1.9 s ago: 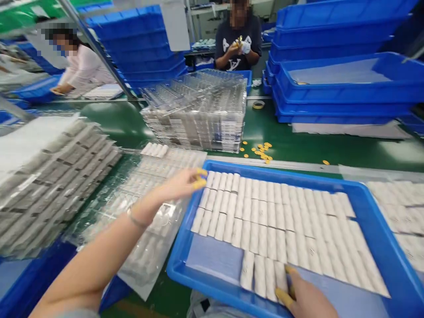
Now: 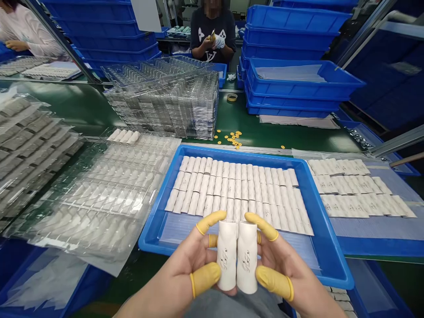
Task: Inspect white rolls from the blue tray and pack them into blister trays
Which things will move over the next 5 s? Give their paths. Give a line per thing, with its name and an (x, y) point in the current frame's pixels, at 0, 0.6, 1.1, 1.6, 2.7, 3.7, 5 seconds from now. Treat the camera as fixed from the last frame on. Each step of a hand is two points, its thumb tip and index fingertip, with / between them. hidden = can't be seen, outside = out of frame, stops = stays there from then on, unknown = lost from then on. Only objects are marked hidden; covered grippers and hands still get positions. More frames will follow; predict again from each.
white quilted roll: (227, 255) (227, 263) (229, 266) (230, 269) (227, 261) (226, 263) (231, 276)
white quilted roll: (247, 257) (248, 267) (252, 270) (257, 274) (248, 268) (249, 264) (251, 273)
left hand: (223, 266)/(225, 214) (226, 281)/(229, 220) unknown

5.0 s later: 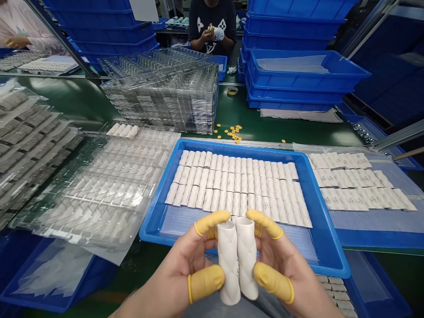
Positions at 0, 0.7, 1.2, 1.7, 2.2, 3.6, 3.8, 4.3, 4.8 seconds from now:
white quilted roll: (229, 263) (225, 248) (226, 262) (229, 265) (206, 224) (224, 252) stops
white quilted roll: (247, 259) (246, 250) (250, 260) (253, 260) (269, 238) (245, 253) stops
left hand: (222, 270)/(225, 216) (229, 268)/(227, 219) (228, 269)/(242, 244) (236, 274)/(251, 251) (207, 232)/(196, 218) (217, 256)/(217, 209) (223, 271)/(219, 212) (217, 256)/(219, 212) (217, 255)/(217, 210)
right hand: (259, 266)/(250, 213) (244, 269)/(245, 226) (242, 266)/(239, 240) (244, 265)/(238, 241) (272, 250)/(284, 235) (259, 258)/(249, 211) (255, 264)/(248, 214) (261, 252)/(250, 212) (258, 254)/(249, 212)

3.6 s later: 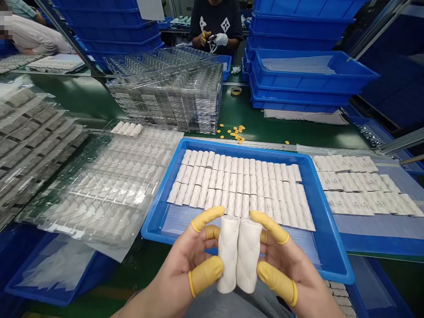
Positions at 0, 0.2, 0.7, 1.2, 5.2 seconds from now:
white quilted roll: (228, 254) (228, 254) (229, 257) (228, 255) (143, 131)
white quilted roll: (248, 255) (247, 255) (248, 255) (248, 256) (150, 132)
left hand: (220, 258)/(221, 210) (227, 273)/(223, 213) (220, 258)/(223, 213) (220, 257)/(221, 211) (195, 163)/(194, 159)
right hand: (264, 261)/(253, 213) (260, 267)/(252, 216) (266, 255)/(254, 214) (263, 257)/(253, 214) (245, 234)/(245, 226)

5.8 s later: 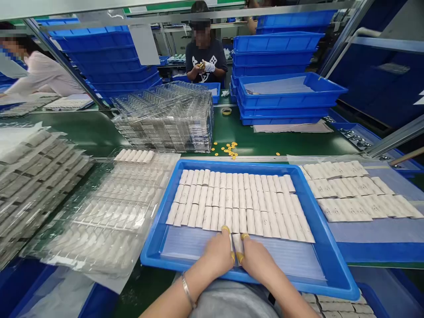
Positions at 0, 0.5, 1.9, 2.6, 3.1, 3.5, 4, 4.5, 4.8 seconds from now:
white quilted roll: (230, 246) (222, 237) (224, 262) (226, 278) (225, 274) (225, 269) (223, 268) (223, 270) (222, 273)
white quilted roll: (238, 246) (239, 243) (241, 262) (242, 271) (242, 273) (242, 265) (239, 265) (237, 267) (236, 269)
left hand: (233, 251)/(229, 240) (227, 247)/(225, 234) (224, 281)/(219, 225) (224, 301)/(225, 231) (225, 292)/(225, 230) (224, 305)/(224, 225) (220, 287)/(225, 227) (215, 272)/(219, 227) (221, 290)/(223, 230)
right hand: (238, 252)/(240, 245) (235, 246)/(236, 242) (242, 258)/(237, 226) (248, 272)/(237, 236) (251, 239)/(238, 240) (244, 256)/(234, 228) (241, 269)/(233, 227) (246, 260)/(240, 227) (242, 272)/(238, 228)

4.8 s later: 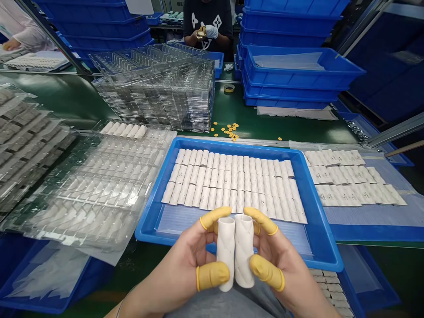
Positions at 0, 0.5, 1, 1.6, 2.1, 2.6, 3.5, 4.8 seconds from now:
white quilted roll: (226, 254) (226, 252) (228, 254) (231, 267) (229, 262) (226, 258) (224, 243) (216, 233)
white quilted roll: (244, 251) (246, 251) (248, 251) (252, 263) hidden hidden (244, 246) (244, 240)
left hand: (230, 273)/(229, 211) (226, 263)/(227, 209) (224, 261)/(228, 212) (227, 295)/(226, 219) unknown
right hand: (253, 255)/(247, 210) (257, 248)/(248, 210) (258, 253)/(250, 211) (265, 256)/(251, 218) unknown

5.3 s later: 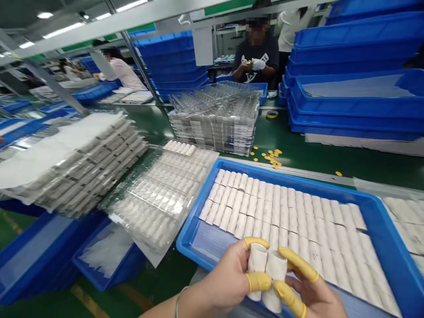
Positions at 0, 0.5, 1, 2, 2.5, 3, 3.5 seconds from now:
white quilted roll: (256, 269) (243, 232) (236, 224) (274, 300) (273, 299) (269, 294) (271, 295)
white quilted roll: (274, 280) (285, 268) (296, 256) (293, 301) (294, 304) (291, 302) (295, 307)
left hand: (282, 290)/(268, 251) (261, 243)/(257, 223) (239, 222)/(231, 213) outside/(263, 246) (268, 297)/(262, 241) (269, 308)/(262, 242) (272, 310)/(265, 242)

